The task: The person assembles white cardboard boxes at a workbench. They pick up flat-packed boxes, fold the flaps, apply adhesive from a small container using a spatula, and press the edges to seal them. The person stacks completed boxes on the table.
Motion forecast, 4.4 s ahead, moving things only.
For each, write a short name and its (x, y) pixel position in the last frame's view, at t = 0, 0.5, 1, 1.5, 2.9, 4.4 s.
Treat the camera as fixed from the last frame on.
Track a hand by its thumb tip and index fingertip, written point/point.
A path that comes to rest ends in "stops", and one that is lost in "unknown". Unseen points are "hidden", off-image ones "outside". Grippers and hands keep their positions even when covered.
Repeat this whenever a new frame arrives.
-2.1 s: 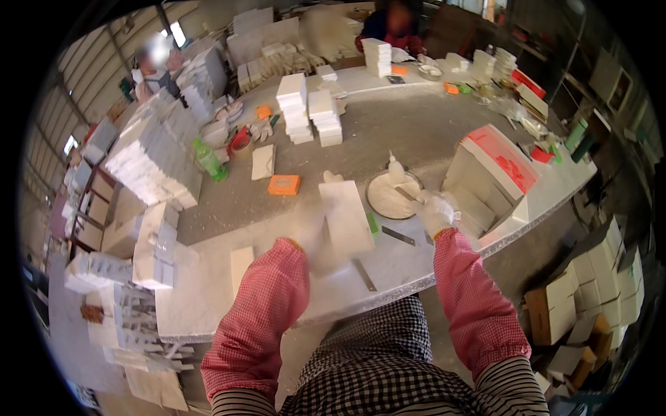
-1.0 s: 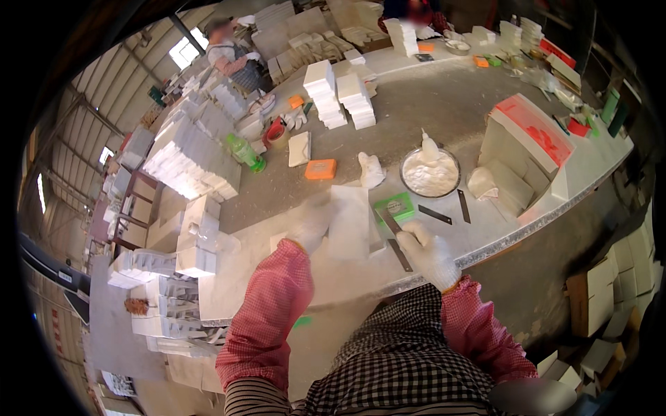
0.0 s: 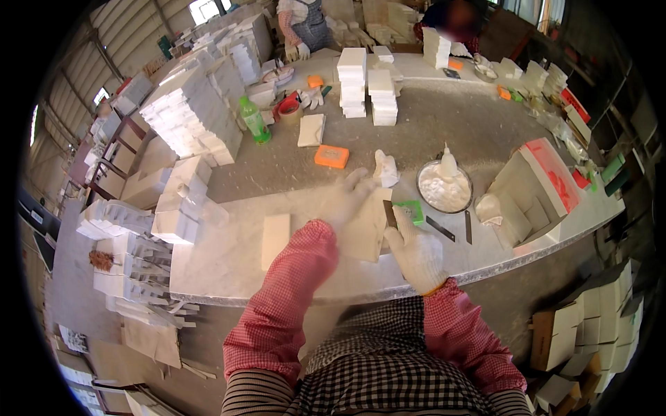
flat metal spatula blade: (390, 214) (390, 214) (388, 216) (387, 226) (433, 217) (440, 200)
left hand: (372, 182)/(361, 171) (375, 180)/(365, 177) (374, 182)/(365, 176) (371, 182)/(363, 177) (382, 251)/(368, 200) (366, 235)/(341, 230)
right hand: (393, 235)/(395, 221) (387, 236)/(391, 222) (383, 236)/(390, 213) (387, 242)/(394, 216) (434, 233)/(441, 214) (449, 204)/(449, 204)

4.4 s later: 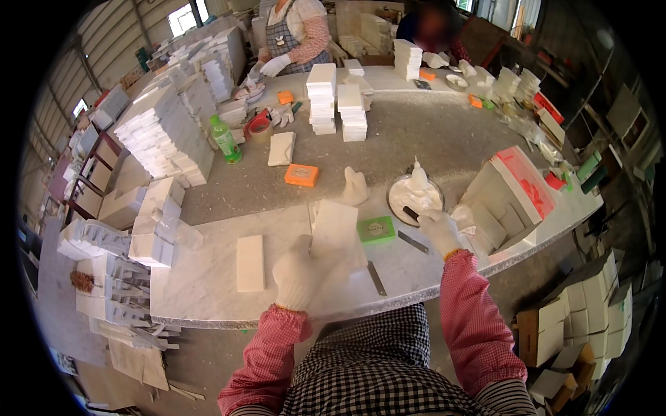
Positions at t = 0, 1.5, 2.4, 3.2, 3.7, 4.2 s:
flat metal spatula blade: (412, 214) (355, 241) (345, 235) (418, 215) (429, 216) (432, 216)
left hand: (338, 255)/(313, 250) (315, 245)/(318, 254) (317, 248)/(314, 253) (322, 246)/(320, 257) (325, 247)/(326, 259) (329, 249)/(329, 259)
right hand: (421, 218)/(422, 217) (373, 252)/(372, 243) (363, 242)/(359, 242) (428, 220)/(426, 216) (427, 185)/(435, 185) (417, 173)/(425, 179)

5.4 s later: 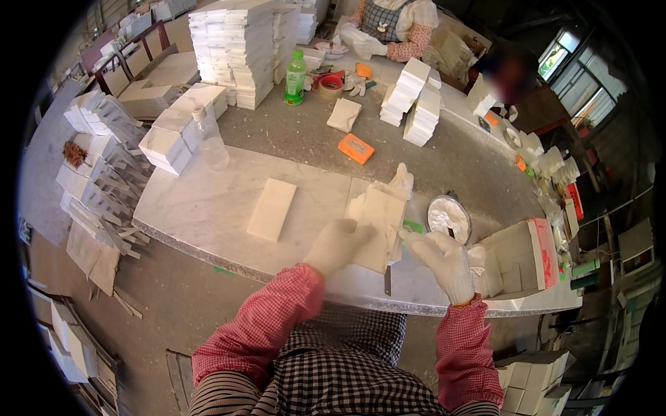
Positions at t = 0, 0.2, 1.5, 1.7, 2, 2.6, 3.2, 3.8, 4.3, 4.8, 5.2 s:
white rectangular tile: (377, 229) (377, 228) (379, 229) (379, 230) (380, 230) (384, 236) (464, 207) (404, 222) (374, 224) stops
flat metal spatula blade: (404, 233) (406, 232) (450, 242) (450, 243) (449, 237) (454, 250) (446, 263) (425, 253) (400, 228) (399, 225) (395, 219)
left hand: (370, 230)/(359, 242) (370, 230)/(359, 240) (367, 227)/(359, 239) (367, 229)/(359, 242) (368, 228)/(359, 243) (359, 221)/(352, 227) (451, 206)/(437, 197) (384, 207)/(378, 212) (360, 221)/(347, 214) (368, 232)/(348, 225) (366, 230)/(349, 225)
right hand: (416, 245)/(417, 243) (416, 245)/(417, 243) (462, 196)/(461, 210) (464, 210)/(466, 216) (452, 245)/(462, 243) (454, 263)/(454, 261) (445, 280)/(447, 276) (423, 273)/(419, 270) (408, 242)/(407, 231) (400, 236)/(403, 220) (398, 235)/(401, 216)

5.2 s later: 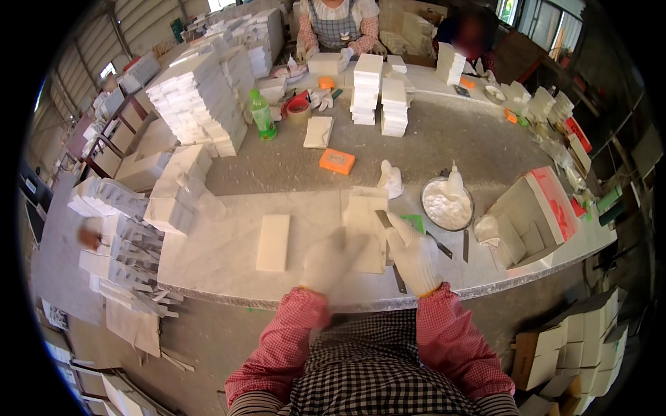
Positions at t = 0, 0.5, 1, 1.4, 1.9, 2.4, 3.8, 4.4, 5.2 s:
flat metal spatula blade: (384, 219) (385, 224) (387, 224) (381, 223) (407, 212) (340, 266) (328, 273) (406, 225) (418, 242)
left hand: (359, 238)/(345, 237) (360, 237)/(345, 239) (364, 236)/(349, 243) (364, 237)/(349, 244) (360, 233)/(351, 236) (319, 271)/(326, 260) (309, 270)/(320, 262) (379, 401)/(395, 364) outside/(488, 408)
right hand: (392, 234)/(390, 214) (389, 241)/(389, 219) (396, 240)/(391, 220) (393, 232)/(383, 219) (412, 227)/(407, 214) (357, 283)/(348, 259) (336, 287)/(330, 287) (408, 263)/(397, 246) (419, 275)/(408, 265)

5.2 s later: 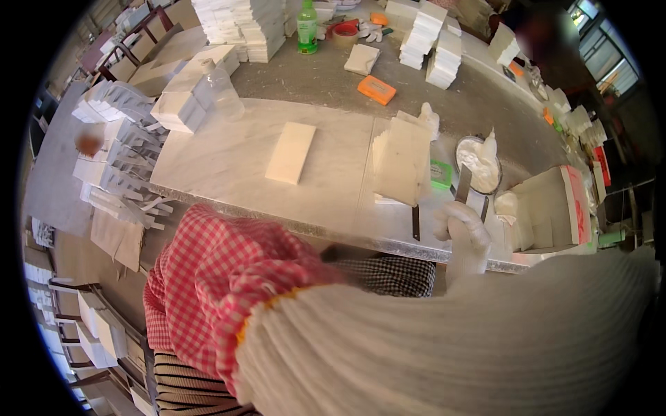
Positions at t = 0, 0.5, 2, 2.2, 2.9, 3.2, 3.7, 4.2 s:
white rectangular tile: (402, 160) (402, 160) (405, 163) (407, 163) (404, 186) (405, 185) (383, 205) (385, 229)
flat metal spatula blade: (463, 186) (464, 184) (454, 166) (463, 159) (449, 161) (454, 176) (442, 201) (433, 176)
left hand: (496, 407)/(529, 378) (512, 400)/(539, 373) (382, 182)/(387, 204) (383, 183)/(387, 196) (328, 144)/(360, 154) (355, 177)/(379, 166) (369, 197)/(375, 182) (380, 223)/(396, 207)
right hand: (454, 221)/(446, 207) (455, 221)/(446, 210) (461, 185)/(452, 169) (464, 184)/(460, 166) (451, 186)/(442, 177) (445, 201)/(437, 191) (430, 230)/(429, 218) (406, 221)/(414, 196)

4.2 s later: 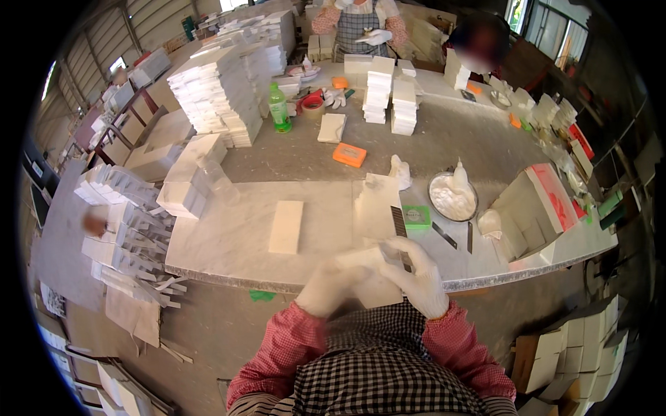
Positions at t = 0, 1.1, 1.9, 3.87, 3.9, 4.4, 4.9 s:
white rectangular tile: (369, 277) (433, 273) (429, 248) (431, 265) stops
flat metal spatula blade: (399, 223) (478, 224) (470, 195) (459, 250) (459, 251) (465, 247) (468, 242)
round metal dish of white paste: (454, 197) (454, 197) (452, 198) (470, 234) stops
left hand: (364, 272)/(375, 256) (440, 251)/(435, 255) (430, 224)/(431, 224) (433, 240)/(433, 245) (433, 240)/(433, 245) (438, 241)/(435, 245) (441, 243)/(437, 244)
right hand: (384, 266)/(387, 243) (474, 248)/(469, 238) (477, 203)/(475, 204) (471, 256)/(468, 255) (471, 256)/(468, 256) (478, 253)/(473, 254) (480, 250)/(475, 250)

